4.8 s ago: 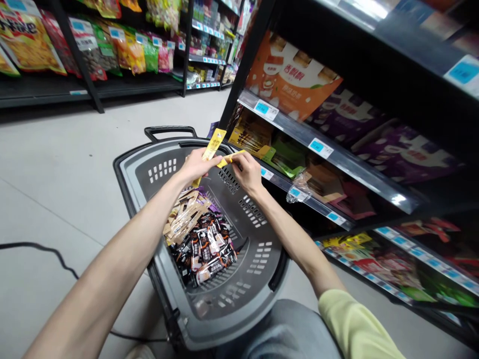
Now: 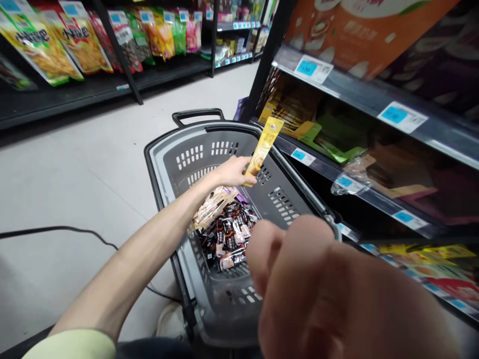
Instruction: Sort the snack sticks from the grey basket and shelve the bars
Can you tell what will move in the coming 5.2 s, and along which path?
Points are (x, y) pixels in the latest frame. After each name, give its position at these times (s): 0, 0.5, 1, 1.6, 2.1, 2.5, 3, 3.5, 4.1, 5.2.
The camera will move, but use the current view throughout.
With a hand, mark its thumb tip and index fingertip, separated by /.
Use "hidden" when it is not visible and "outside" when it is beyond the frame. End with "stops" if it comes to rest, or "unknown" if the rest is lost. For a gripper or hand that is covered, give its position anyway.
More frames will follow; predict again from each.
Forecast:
yellow snack stick packet: (263, 150) (262, 148) (246, 132) (258, 126) (252, 131) (252, 133) (255, 136) (254, 142) (255, 140) (257, 138)
left hand: (255, 182)/(255, 173) (256, 181)/(256, 172) (246, 162)/(250, 150) (252, 154)/(251, 144) (246, 148)/(246, 148) (247, 146)/(247, 149) (250, 145)/(249, 147) (250, 147)/(249, 150) (257, 157)/(250, 146) (251, 148)/(252, 145)

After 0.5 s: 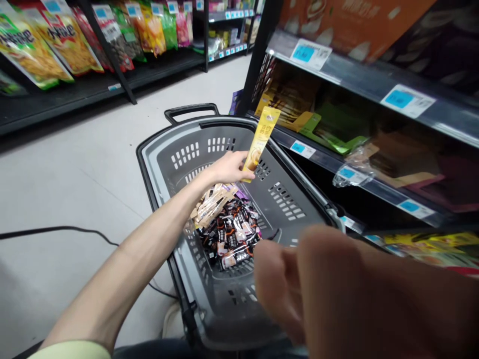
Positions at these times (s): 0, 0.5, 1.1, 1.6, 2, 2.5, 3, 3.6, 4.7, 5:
yellow snack stick packet: (260, 143) (242, 126) (255, 120) (248, 125) (249, 127) (252, 130) (251, 136) (252, 134) (254, 132) (265, 124)
left hand: (254, 177)/(254, 167) (244, 158)/(248, 145) (249, 149)/(249, 139) (243, 143)/(243, 143) (244, 141)/(244, 144) (247, 140)/(246, 142) (247, 142)/(246, 145) (254, 152)/(246, 141) (248, 143)/(250, 140) (246, 147)/(251, 147)

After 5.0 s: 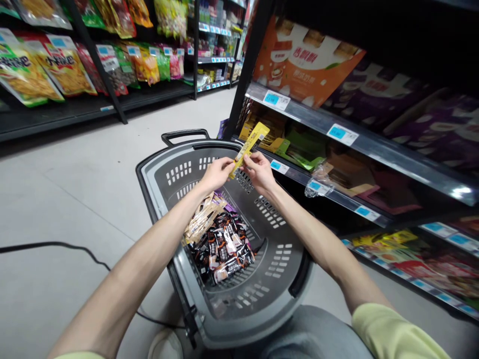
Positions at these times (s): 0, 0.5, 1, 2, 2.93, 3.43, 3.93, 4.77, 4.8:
yellow snack stick packet: (248, 148) (250, 153) (252, 153) (244, 158) (233, 149) hidden hidden hidden hidden
left hand: (234, 165)/(238, 165) (230, 156)/(232, 156) (230, 156)/(232, 155) (229, 160)/(227, 156) (235, 147)/(230, 147) (246, 178)/(245, 173) (239, 177)/(240, 173) (227, 164)/(235, 149) (228, 165)/(236, 149)
right hand: (245, 157)/(251, 160) (242, 157)/(243, 156) (241, 159)/(244, 156) (242, 160)/(245, 154) (238, 152)/(236, 152) (267, 125)/(262, 126) (266, 125)/(265, 124) unknown

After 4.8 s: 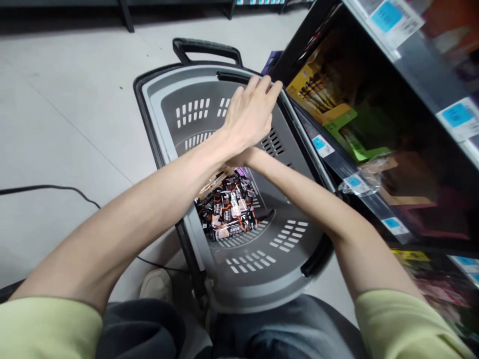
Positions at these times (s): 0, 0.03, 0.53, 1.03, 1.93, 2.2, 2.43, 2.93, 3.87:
beige snack stick packet: hidden hidden hidden (239, 157) (295, 112) (325, 88) (315, 97) (299, 113) (296, 119)
beige snack stick packet: hidden hidden hidden hidden (288, 123) (292, 91) (296, 96) (283, 112) (249, 146)
left hand: (270, 114)/(289, 92) (271, 116)/(289, 94) (272, 121)/(291, 101) (258, 130)/(267, 119) (280, 143)/(285, 120) (294, 122)/(294, 115) (302, 120)/(294, 127) (290, 134)/(288, 134) (302, 117)/(289, 125)

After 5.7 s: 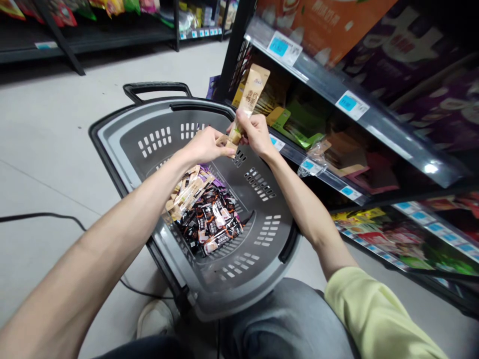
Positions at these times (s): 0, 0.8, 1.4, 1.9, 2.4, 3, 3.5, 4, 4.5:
beige snack stick packet: (247, 106) (244, 105) (247, 102) (249, 99) (243, 99) (253, 127) (360, 143) hidden hidden
beige snack stick packet: (219, 142) (218, 138) (207, 136) (205, 146) (202, 143) (206, 148) (212, 152) (210, 153) (222, 146)
left hand: (234, 155)/(229, 151) (233, 152)/(227, 147) (233, 139)/(229, 135) (232, 134)/(228, 132) (231, 122)/(223, 126) (239, 128)/(232, 131) (244, 117)/(240, 135) (244, 124)/(241, 140) (234, 111)/(235, 132)
right hand: (238, 109)/(231, 133) (227, 125)/(231, 141) (227, 124)/(232, 140) (226, 121)/(235, 145) (231, 114)/(241, 137) (254, 135)/(248, 123) (355, 145)/(355, 135) unknown

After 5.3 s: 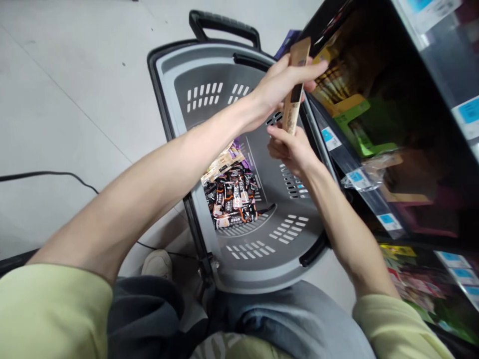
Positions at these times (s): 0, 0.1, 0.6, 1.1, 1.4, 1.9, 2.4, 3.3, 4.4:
beige snack stick packet: (295, 88) (299, 93) (287, 120) (287, 120) (306, 109) (308, 107) (313, 109) (313, 110) (312, 115)
left hand: (314, 70)/(302, 98) (324, 63)/(322, 69) (317, 95)/(305, 101) (315, 91)/(309, 99) (310, 64)/(306, 88) (287, 147)/(294, 124) (277, 144)/(283, 139) (275, 148)/(281, 143) (273, 151)/(281, 140)
right hand: (268, 126)/(276, 135) (275, 121)/(278, 140) (275, 118)/(274, 136) (294, 105)/(277, 132) (324, 94)/(290, 117) (314, 98)/(303, 103) (338, 92)/(316, 94) (325, 97)/(310, 101) (330, 100)/(319, 96)

